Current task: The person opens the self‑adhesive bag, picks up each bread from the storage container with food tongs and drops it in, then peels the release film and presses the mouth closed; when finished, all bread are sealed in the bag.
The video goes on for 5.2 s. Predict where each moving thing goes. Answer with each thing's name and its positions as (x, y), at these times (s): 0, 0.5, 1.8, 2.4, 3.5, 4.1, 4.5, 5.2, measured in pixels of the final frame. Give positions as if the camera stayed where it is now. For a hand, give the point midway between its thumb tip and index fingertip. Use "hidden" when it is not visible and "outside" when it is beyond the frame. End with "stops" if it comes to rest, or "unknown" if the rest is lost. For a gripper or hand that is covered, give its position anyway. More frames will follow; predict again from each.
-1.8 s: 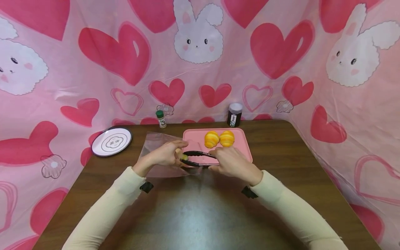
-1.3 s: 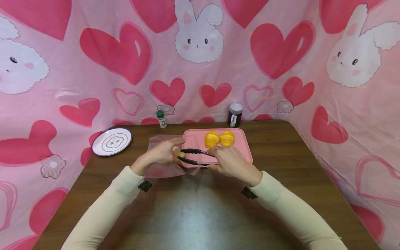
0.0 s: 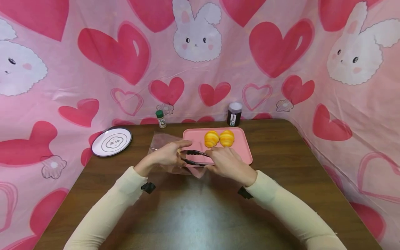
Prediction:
black-tipped metal food tongs: (202, 158) (203, 159) (200, 159) (199, 157) (214, 148) (229, 142) stops
yellow croissant bread: (181, 155) (179, 153) (165, 148) (165, 147) hidden hidden hidden hidden
left hand: (188, 154) (185, 153) (193, 156) (191, 155) (178, 146) stops
right hand: (206, 164) (207, 165) (203, 165) (200, 162) (219, 151) (231, 145) stops

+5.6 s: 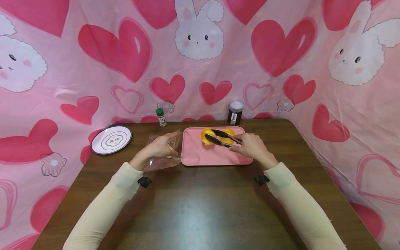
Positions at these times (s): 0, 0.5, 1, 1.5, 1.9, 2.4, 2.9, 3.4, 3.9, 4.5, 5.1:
black-tipped metal food tongs: (228, 141) (227, 142) (223, 145) (215, 149) (214, 149) (209, 148) (208, 150) (207, 151) (203, 153) (207, 154) (203, 157)
yellow croissant bread: (209, 137) (204, 137) (197, 140) (187, 147) (188, 148) (185, 148) (185, 149) (185, 152) (183, 153) (181, 155) (179, 157)
right hand: (232, 143) (234, 146) (232, 149) (224, 152) (222, 153) (215, 151) (214, 153) (213, 154) (208, 155) (213, 157) (208, 160)

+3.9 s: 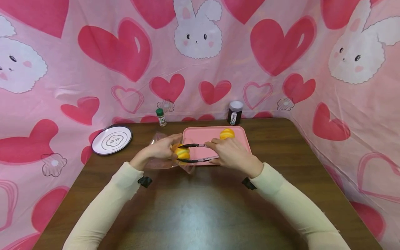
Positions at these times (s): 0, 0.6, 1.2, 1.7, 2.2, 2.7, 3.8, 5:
black-tipped metal food tongs: (202, 153) (206, 154) (202, 156) (202, 156) (198, 154) (195, 154) (194, 154) (191, 155)
yellow croissant bread: (182, 153) (181, 155) (178, 157) (177, 156) (172, 157) (167, 160) (166, 160) (162, 163)
right hand: (207, 155) (212, 157) (208, 159) (208, 158) (201, 157) (197, 158) (195, 158) (189, 158)

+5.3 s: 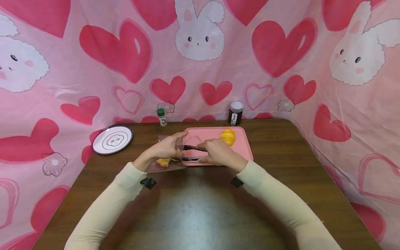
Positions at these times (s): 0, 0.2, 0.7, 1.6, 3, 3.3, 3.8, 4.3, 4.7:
black-tipped metal food tongs: (196, 153) (201, 152) (214, 146) (244, 139) (242, 141) (237, 142) (231, 146) (225, 150) (222, 148)
yellow croissant bread: (228, 137) (228, 137) (228, 137) (228, 137) (219, 137) (211, 138) (202, 146) (196, 152) (193, 150)
right hand: (197, 155) (202, 153) (221, 149) (249, 143) (248, 144) (245, 145) (241, 151) (235, 153) (231, 152)

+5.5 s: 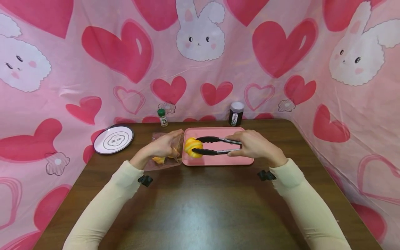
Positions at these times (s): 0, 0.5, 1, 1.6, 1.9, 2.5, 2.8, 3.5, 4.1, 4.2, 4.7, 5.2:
black-tipped metal food tongs: (219, 146) (213, 149) (208, 148) (207, 147) (205, 148) (208, 148) (206, 149) (202, 149) stops
yellow croissant bread: (194, 147) (189, 150) (186, 149) (185, 147) (184, 148) (183, 147) (182, 147) (181, 149) (181, 147) (181, 147) (179, 148) (175, 146)
right hand: (227, 149) (222, 151) (217, 149) (214, 149) (211, 150) (216, 150) (213, 151) (208, 151) (211, 152) (210, 152) (207, 152) (207, 151)

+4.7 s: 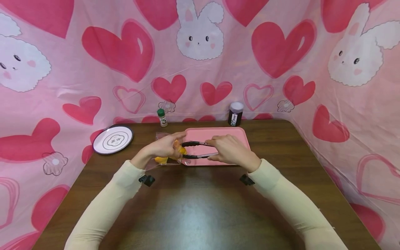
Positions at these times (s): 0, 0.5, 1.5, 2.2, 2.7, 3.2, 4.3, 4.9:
black-tipped metal food tongs: (201, 150) (200, 149) (200, 150) (198, 150) (196, 148) (195, 150) (199, 150) (217, 143)
left hand: (183, 145) (178, 139) (180, 141) (182, 141) (181, 140) (182, 141) (180, 140) (178, 138)
right hand: (207, 152) (206, 151) (204, 153) (203, 153) (201, 152) (200, 154) (204, 153) (225, 147)

